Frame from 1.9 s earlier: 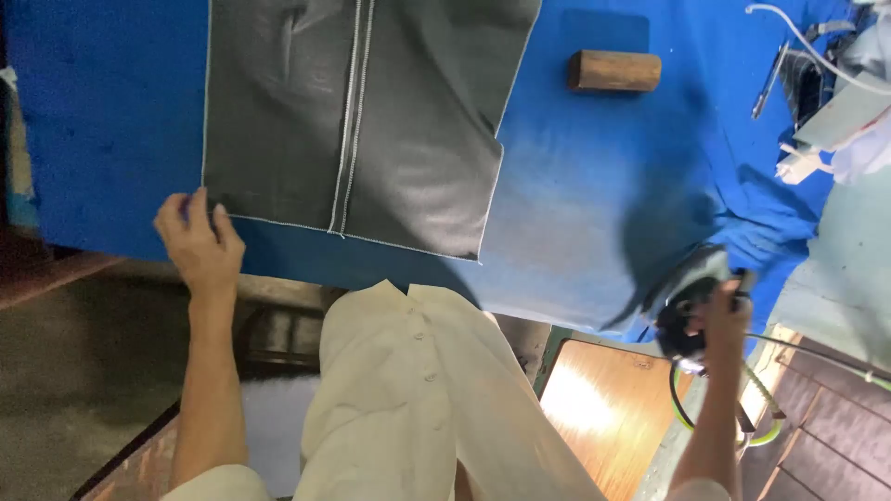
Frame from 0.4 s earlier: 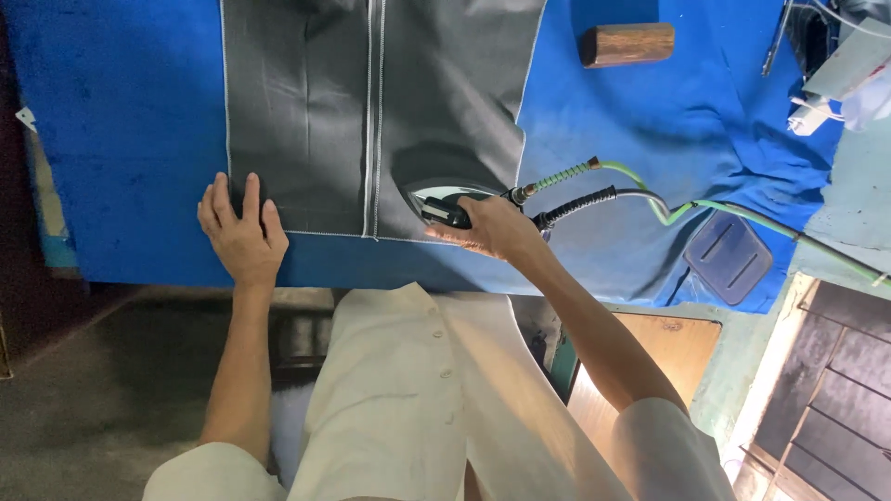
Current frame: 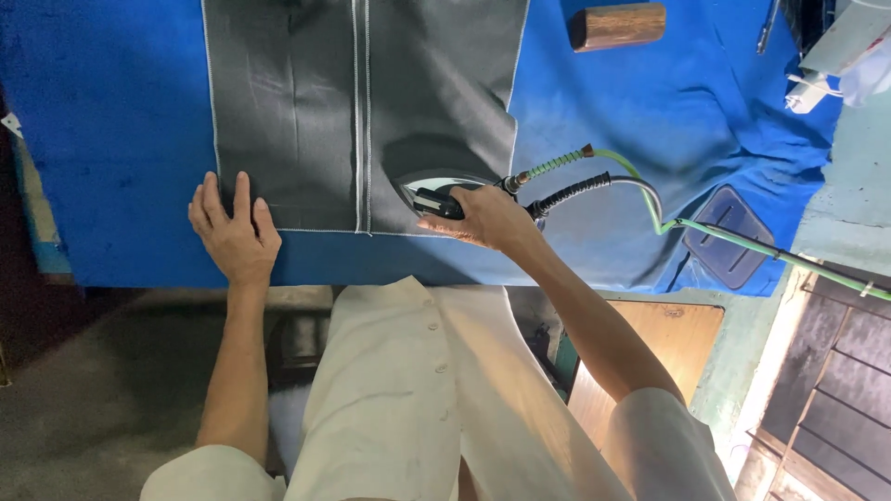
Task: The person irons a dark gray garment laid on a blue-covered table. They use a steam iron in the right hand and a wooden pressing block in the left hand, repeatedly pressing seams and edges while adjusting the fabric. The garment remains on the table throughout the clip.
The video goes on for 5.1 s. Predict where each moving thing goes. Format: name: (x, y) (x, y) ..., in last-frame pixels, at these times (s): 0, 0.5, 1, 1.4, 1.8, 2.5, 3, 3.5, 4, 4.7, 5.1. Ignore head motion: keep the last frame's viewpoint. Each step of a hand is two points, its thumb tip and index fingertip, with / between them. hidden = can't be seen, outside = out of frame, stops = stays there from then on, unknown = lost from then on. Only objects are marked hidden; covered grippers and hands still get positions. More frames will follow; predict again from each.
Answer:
steam iron: (452, 199) (454, 211) (487, 192) (476, 234) (466, 218) (462, 243) (598, 184) (626, 177) stops
dark gray garment: (362, 114) (362, 114) (362, 114) (362, 114) (362, 114) (362, 114) (362, 114) (364, 113) (361, 113) (362, 126) (367, 135)
left hand: (257, 199)/(244, 175) (257, 198)/(244, 174) (258, 197)/(244, 172) (257, 197)/(244, 173) (257, 198)/(244, 174) (233, 232)/(243, 206) (232, 234)/(241, 211) (241, 196)/(223, 207) (241, 193)/(223, 196) (393, 237)/(394, 206) (416, 236)/(426, 207)
right hand: (428, 232)/(466, 218) (443, 251)/(466, 232) (462, 205)/(492, 207) (451, 267)/(484, 247) (438, 254)/(470, 236) (457, 281)/(466, 262) (570, 196)/(597, 177) (494, 228)/(505, 222) (487, 231)/(503, 223) (489, 216)/(507, 223) (495, 220)/(517, 224)

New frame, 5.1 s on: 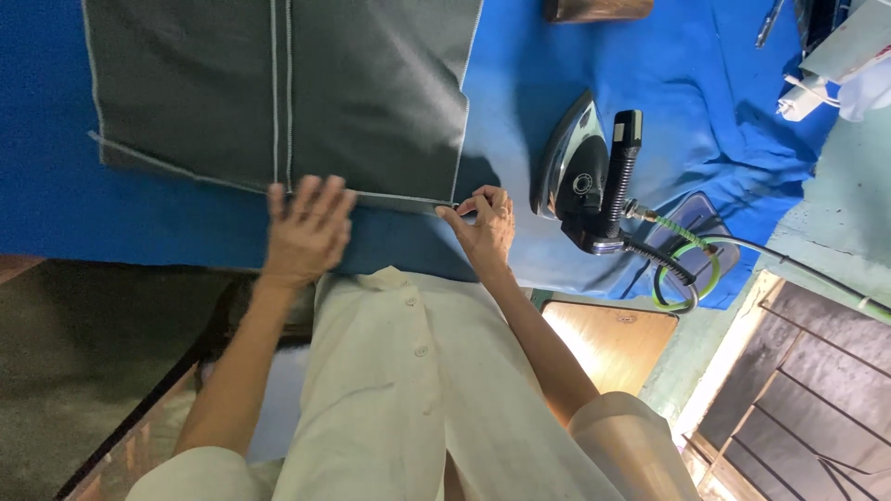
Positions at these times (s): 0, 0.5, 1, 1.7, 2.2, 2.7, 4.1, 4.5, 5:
steam iron: (588, 178) (588, 178) (585, 174) (485, 238) (451, 234) (460, 241) (384, 224) stops
dark gray garment: (283, 100) (280, 115) (280, 115) (280, 115) (280, 115) (287, 107) (298, 105) (308, 100) (311, 101)
left hand: (345, 223)/(355, 192) (417, 235)/(432, 205) (415, 233)/(431, 203) (416, 233)/(430, 202) (302, 217)/(302, 182) (305, 168)/(270, 122) (268, 182)/(239, 165) (255, 193)/(254, 180) (273, 180)/(236, 179)
right hand: (439, 212)/(464, 217) (464, 201)/(480, 202) (607, 130)/(589, 167) (461, 271)/(491, 254) (425, 274)/(455, 249) (437, 271)/(475, 266) (340, 269)/(377, 246) (348, 267)/(385, 248) (348, 264)/(387, 246)

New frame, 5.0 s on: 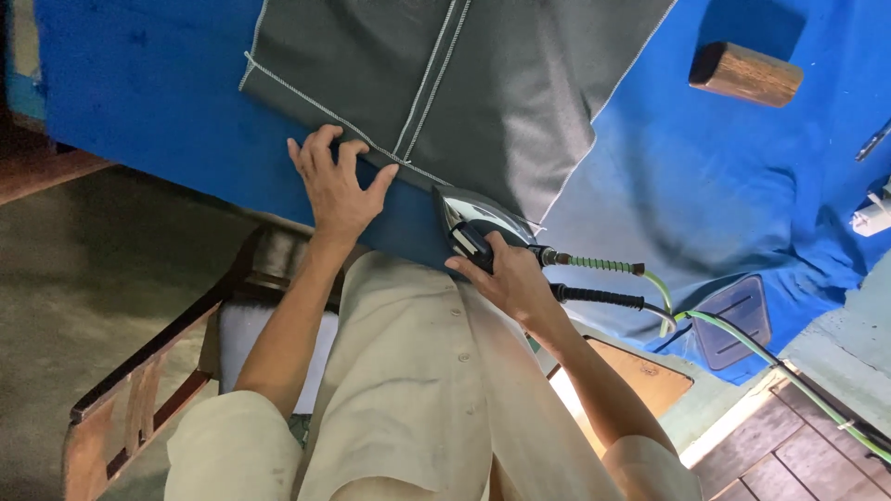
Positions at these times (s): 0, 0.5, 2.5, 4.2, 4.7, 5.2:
steam iron: (487, 234) (461, 222) (476, 238) (451, 225) (465, 233) (465, 228)
wooden pressing block: (746, 74) (746, 74) hidden (594, 9) hidden hidden
dark gray garment: (432, 90) (430, 92) (430, 92) (431, 90) (442, 117) (442, 117)
left hand: (393, 163)/(363, 153) (375, 155)/(351, 150) unknown
right hand: (450, 264)/(482, 255) (423, 256)/(456, 236) (432, 269)/(463, 252) (409, 261)/(447, 238) (412, 259)/(456, 247) (412, 256)/(450, 243)

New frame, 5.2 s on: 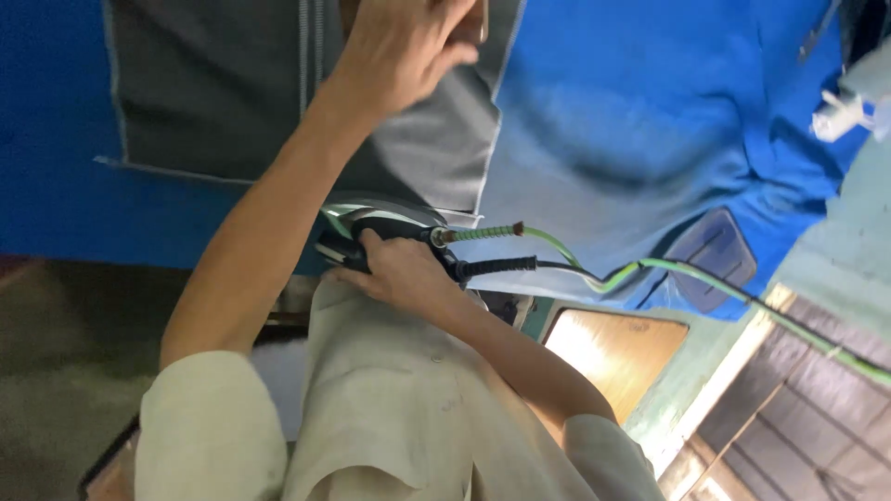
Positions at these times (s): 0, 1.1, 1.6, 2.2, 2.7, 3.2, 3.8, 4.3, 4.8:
steam iron: (383, 237) (498, 247) (508, 242) (502, 248) (513, 252) (513, 256) (479, 242) (562, 285) (484, 263)
wooden pressing block: hidden (318, 211) (322, 213) (324, 215) (376, 215) (352, 212) (364, 206) (348, 209) (348, 209)
right hand: (331, 280)/(374, 254) (477, 282)/(509, 275) (491, 278)/(520, 265) (485, 285)/(515, 271) (493, 291)/(521, 271) (506, 290)/(511, 273) (454, 289)/(480, 259) (534, 317)/(563, 302) (460, 300)/(490, 280)

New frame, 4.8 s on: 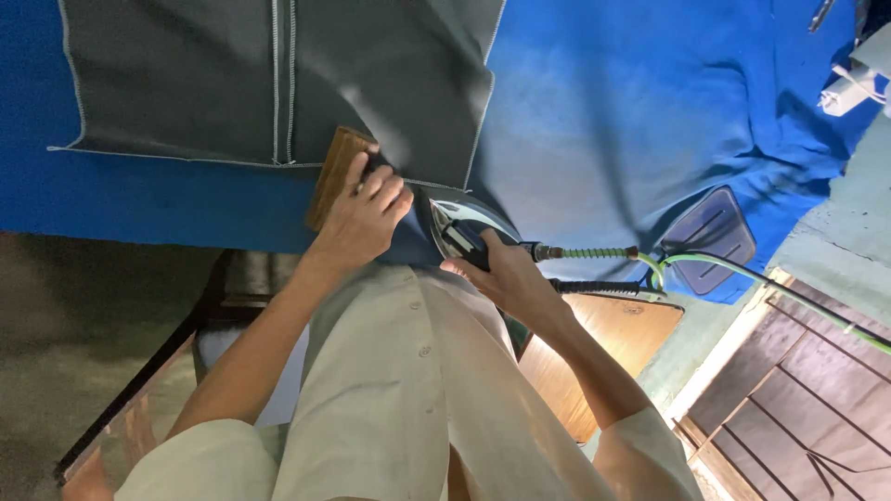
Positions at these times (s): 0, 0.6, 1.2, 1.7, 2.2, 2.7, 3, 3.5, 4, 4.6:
steam iron: (476, 239) (474, 249) (428, 229) (531, 238) (599, 201) stops
wooden pressing block: (340, 178) (340, 178) (312, 149) (378, 191) (363, 192) (349, 191) stops
left hand: (399, 199)/(408, 189) (384, 198)/(398, 180) (356, 158)/(305, 119) (391, 206)/(428, 194) (417, 221)/(427, 194) (427, 210)/(431, 197) (423, 207)/(431, 196) (430, 205)/(435, 196) (455, 176)/(459, 172) (456, 177)/(456, 173)
right hand: (449, 276)/(481, 256) (451, 285)/(480, 267) (394, 271)/(430, 252) (504, 257)/(534, 249) (487, 215)/(491, 199) (463, 194)/(473, 191) (460, 193)/(472, 184) (463, 191)/(472, 190) (465, 188)/(478, 188) (636, 170)/(646, 181)

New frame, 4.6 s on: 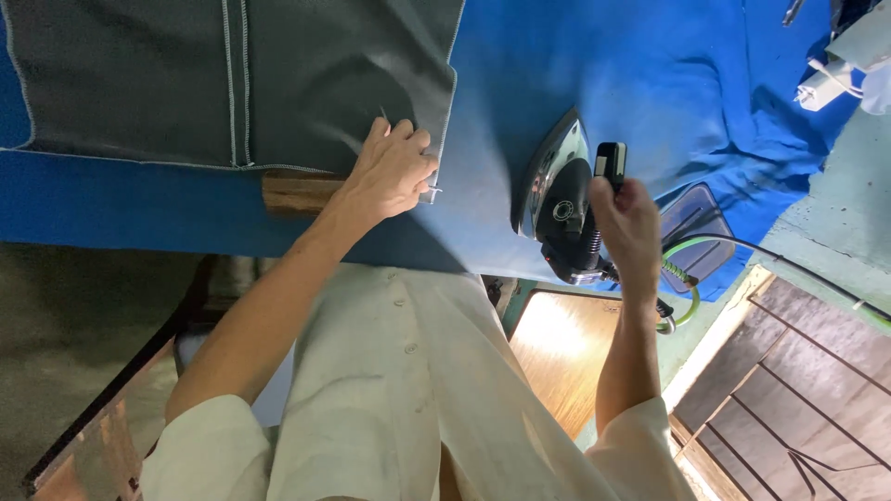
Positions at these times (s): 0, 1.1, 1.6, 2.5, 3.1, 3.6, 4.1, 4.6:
steam iron: (568, 202) (476, 231) (459, 235) (507, 241) (475, 239) (596, 231) (623, 205) (618, 203)
wooden pressing block: (312, 193) (312, 193) (323, 197) (344, 197) (355, 201) (389, 200) (396, 194) (386, 200)
left hand: (425, 178)/(425, 174) (432, 173)/(421, 175) (365, 225)/(370, 178) (379, 214)/(391, 183) (388, 213)/(405, 187) (414, 214)/(435, 189) (415, 216)/(440, 188) (409, 213)/(430, 189)
right hand: (598, 170)/(612, 181) (444, 270)/(471, 249) (423, 280)/(457, 253) (488, 277)/(509, 256) (446, 277)/(478, 257) (624, 193)/(609, 229) (599, 210)/(684, 199) (590, 207)/(691, 200)

